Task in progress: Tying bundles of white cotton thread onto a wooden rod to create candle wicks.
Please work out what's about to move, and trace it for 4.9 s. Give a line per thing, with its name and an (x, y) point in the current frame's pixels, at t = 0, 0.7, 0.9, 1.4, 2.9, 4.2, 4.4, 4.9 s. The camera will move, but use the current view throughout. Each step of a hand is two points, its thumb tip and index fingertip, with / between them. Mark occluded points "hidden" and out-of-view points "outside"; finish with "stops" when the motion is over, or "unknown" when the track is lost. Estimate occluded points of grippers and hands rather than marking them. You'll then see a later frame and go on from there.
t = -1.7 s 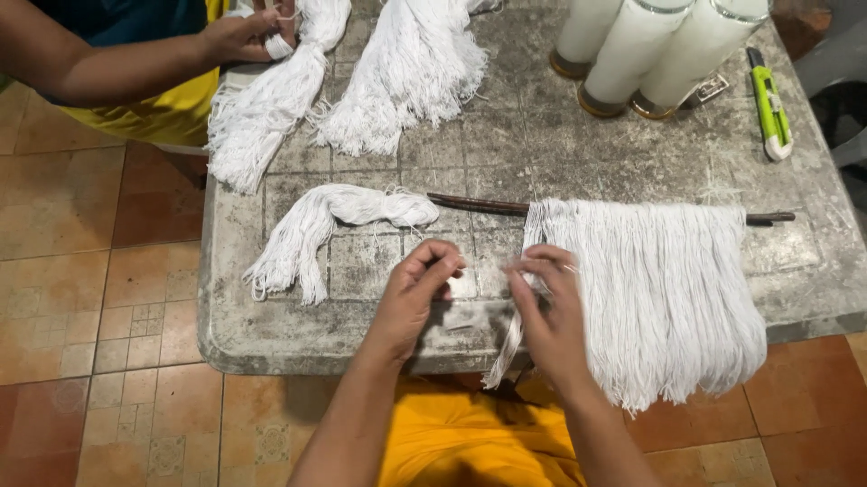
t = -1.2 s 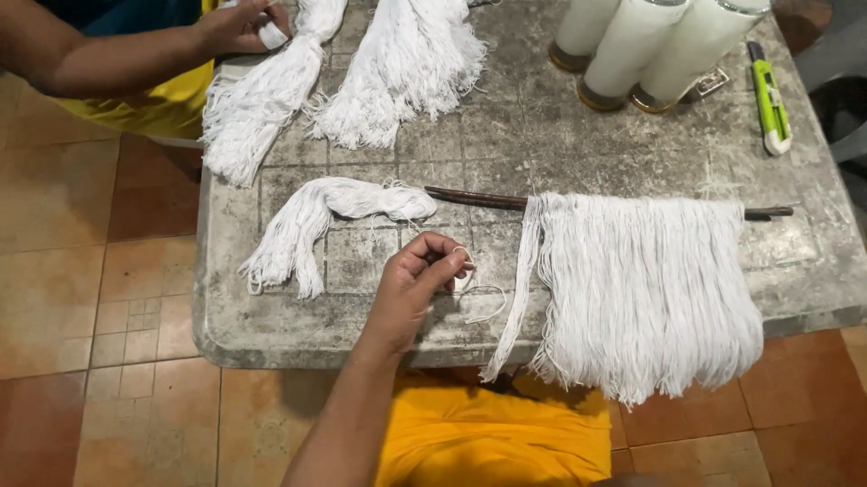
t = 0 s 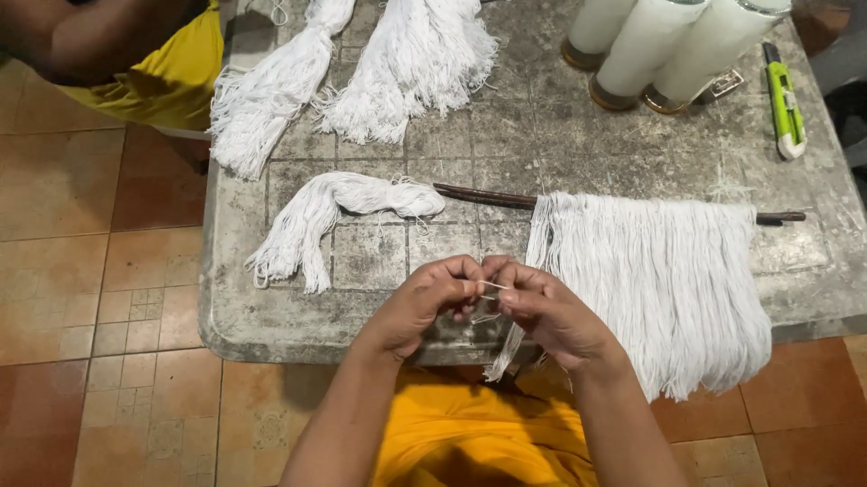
white cotton thread strands: (490, 289) (523, 272) (506, 265) (510, 273) (495, 313) (408, 257) (407, 257) (410, 276)
left hand: (481, 288)/(484, 296) (510, 282)/(515, 286) (492, 272)/(499, 283) (473, 297)/(480, 319) (432, 238)/(453, 210) (368, 262)/(361, 264) (372, 267)/(364, 268) (385, 278)/(378, 278)
right hand: (506, 292)/(518, 303) (528, 252)/(525, 273) (532, 259)/(529, 268) (542, 232)/(525, 241) (484, 310)/(487, 301) (406, 272)/(429, 268) (406, 272)/(429, 269) (400, 292)/(407, 261)

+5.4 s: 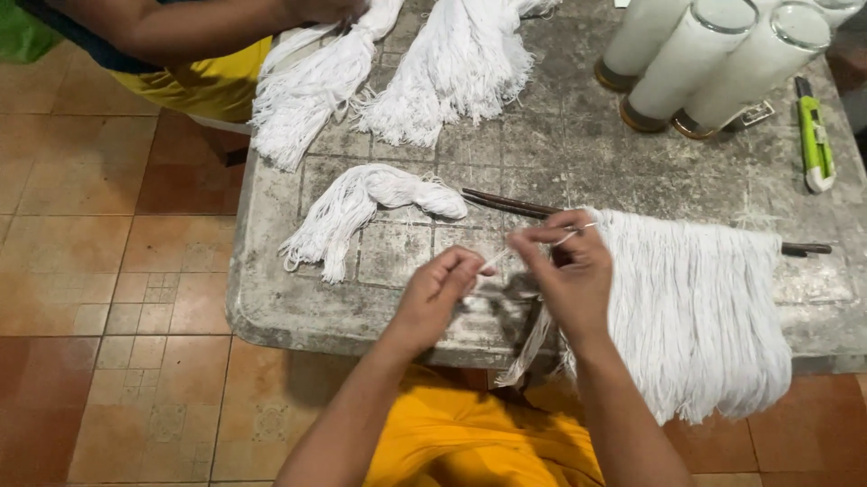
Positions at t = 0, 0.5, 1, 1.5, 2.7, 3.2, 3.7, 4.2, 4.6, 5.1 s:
white cotton thread strands: (507, 253) (520, 249) (486, 269) (505, 283) (535, 267) (516, 270) (512, 265) (509, 268) (549, 272) (542, 277)
left hand: (467, 265)/(484, 266) (413, 271)/(420, 267) (481, 278)/(469, 275) (505, 282)/(506, 279) (518, 263)/(524, 267) (499, 257)/(502, 259) (506, 262)/(505, 265) (511, 252)/(505, 251) (543, 289)/(528, 279) (529, 282)/(522, 281)
right hand: (509, 246)/(519, 239) (609, 230)/(619, 231) (488, 276)/(488, 269) (509, 286)/(513, 274) (535, 272)/(535, 274) (536, 270)/(525, 279) (536, 261)/(516, 263) (523, 268)/(514, 277) (574, 244)/(531, 225) (575, 253)/(532, 232)

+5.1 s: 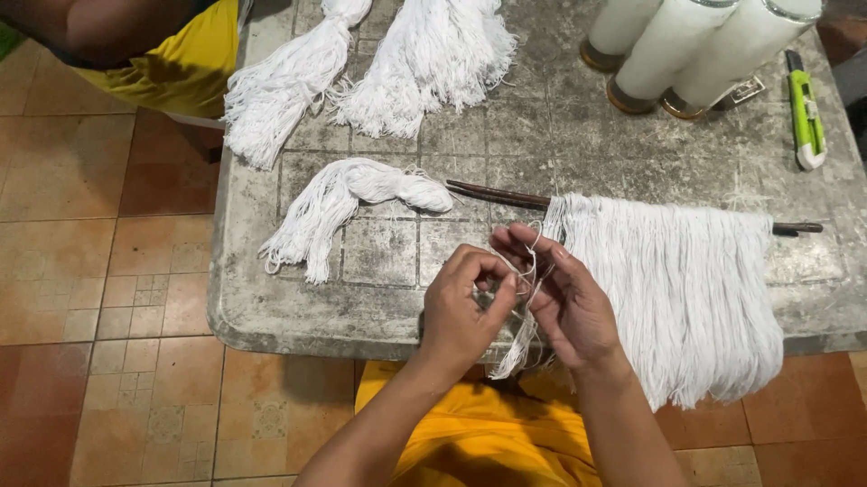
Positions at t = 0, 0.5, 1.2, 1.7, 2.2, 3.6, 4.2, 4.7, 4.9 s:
white cotton thread strands: (527, 275) (515, 263) (503, 272) (499, 278) (506, 280) (500, 277) (499, 271) (492, 278) (505, 275)
left hand: (514, 281)/(507, 280) (509, 272)/(505, 272) (489, 263)/(488, 266) (483, 264)/(489, 267) (489, 286)/(489, 279) (492, 290)/(486, 309) (480, 294)/(472, 317) (499, 284)/(486, 267) (503, 278)/(497, 274)
right hand: (560, 249)/(517, 228) (527, 270)/(511, 230) (505, 297)/(517, 243) (503, 305)/(503, 255) (539, 254)/(523, 265) (539, 238)/(528, 247) (549, 236)/(520, 203) (531, 258)/(482, 227) (537, 257)/(484, 228)

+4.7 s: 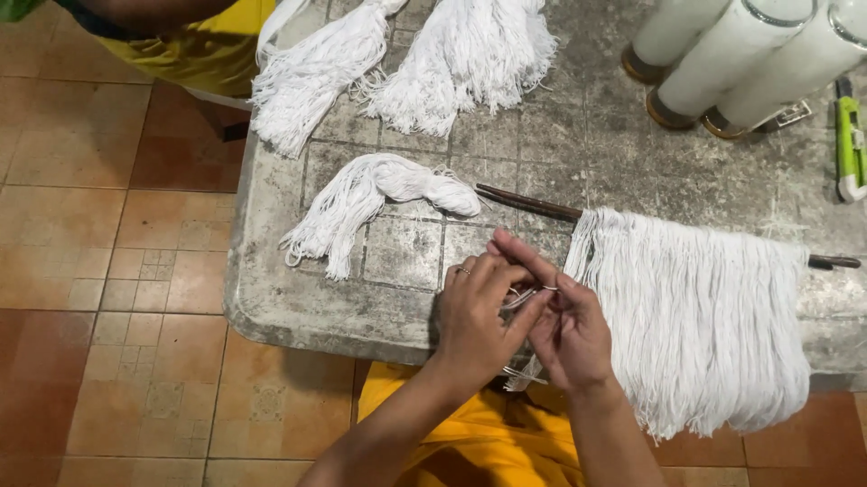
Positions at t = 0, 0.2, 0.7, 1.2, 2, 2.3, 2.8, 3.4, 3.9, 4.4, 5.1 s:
white cotton thread strands: (526, 295) (539, 292) (531, 300) (552, 293) (478, 224) (478, 220) (476, 225) (486, 226) (489, 281) (540, 297) (565, 288)
left hand: (533, 302)/(520, 282) (539, 297)/(532, 291) (524, 305)/(521, 308) (500, 297)/(497, 322) (441, 228)/(447, 210) (448, 224)/(445, 217) (456, 232)/(454, 226) (439, 233)/(457, 202) (439, 209)/(450, 192) (533, 266)/(553, 238) (421, 272)/(423, 254)
right hand: (570, 277)/(518, 240) (574, 277)/(518, 241) (562, 265)/(501, 241) (657, 232)/(640, 247) (463, 233)/(463, 220) (464, 228)/(467, 216) (460, 219)/(456, 234) (465, 222)/(465, 234) (504, 311)/(517, 328) (551, 292)/(547, 290) (647, 280)/(668, 282)

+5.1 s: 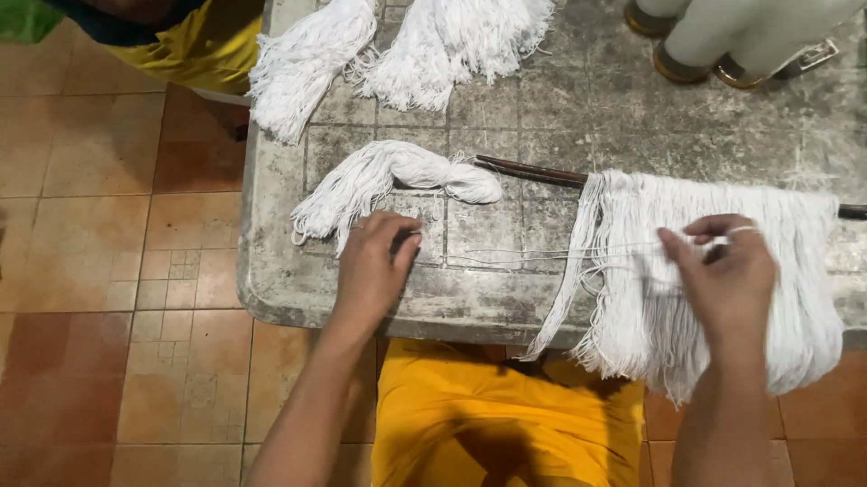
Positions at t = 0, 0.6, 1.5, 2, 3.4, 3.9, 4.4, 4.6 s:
white cotton thread strands: (569, 252) (507, 253) (549, 242) (523, 264) (575, 247) (549, 247) (546, 251) (532, 250)
left hand: (421, 244)/(423, 226) (449, 255)/(439, 252) (486, 259)/(510, 279) (502, 265)/(505, 263) (572, 291)/(559, 285) (536, 248)/(539, 245) (535, 246)/(535, 248) (511, 237)/(516, 239)
right hand: (656, 239)/(679, 240) (487, 271)/(496, 262) (581, 228)/(589, 226) (511, 286)/(515, 273) (554, 238)/(559, 237) (553, 249)/(552, 251) (557, 236)/(545, 252) (560, 236)/(551, 254)

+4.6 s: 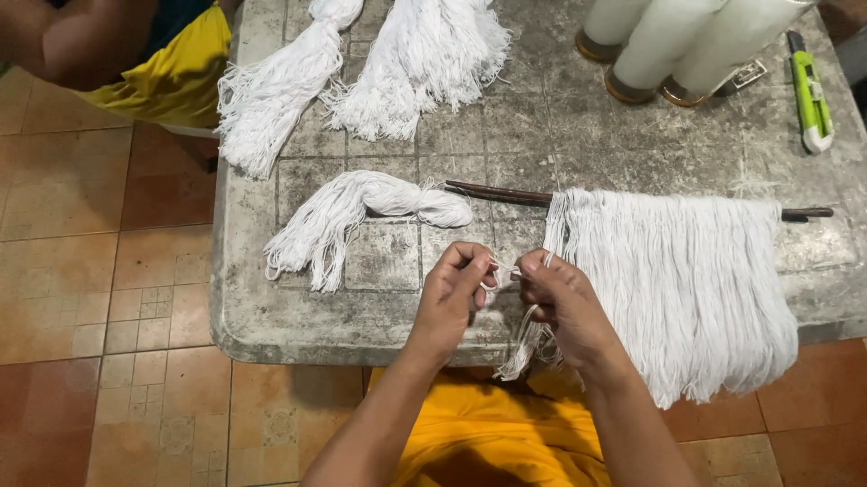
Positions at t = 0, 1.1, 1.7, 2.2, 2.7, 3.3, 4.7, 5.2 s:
white cotton thread strands: (503, 272) (501, 275) (515, 271) (504, 275) (503, 283) (519, 291) (521, 278) (471, 238)
left hand: (481, 261)/(487, 261) (493, 261)/(490, 250) (510, 282)/(508, 283) (499, 279)/(500, 280) (484, 274)/(483, 275) (509, 292)/(506, 289) (459, 316)/(463, 335) (425, 215)/(423, 216)
right hand: (527, 257)/(521, 274) (509, 280)/(493, 285) (523, 276)/(512, 242) (500, 300)/(509, 257) (512, 305)/(513, 259) (525, 279)/(508, 265) (568, 216)/(537, 216) (479, 221)/(475, 223)

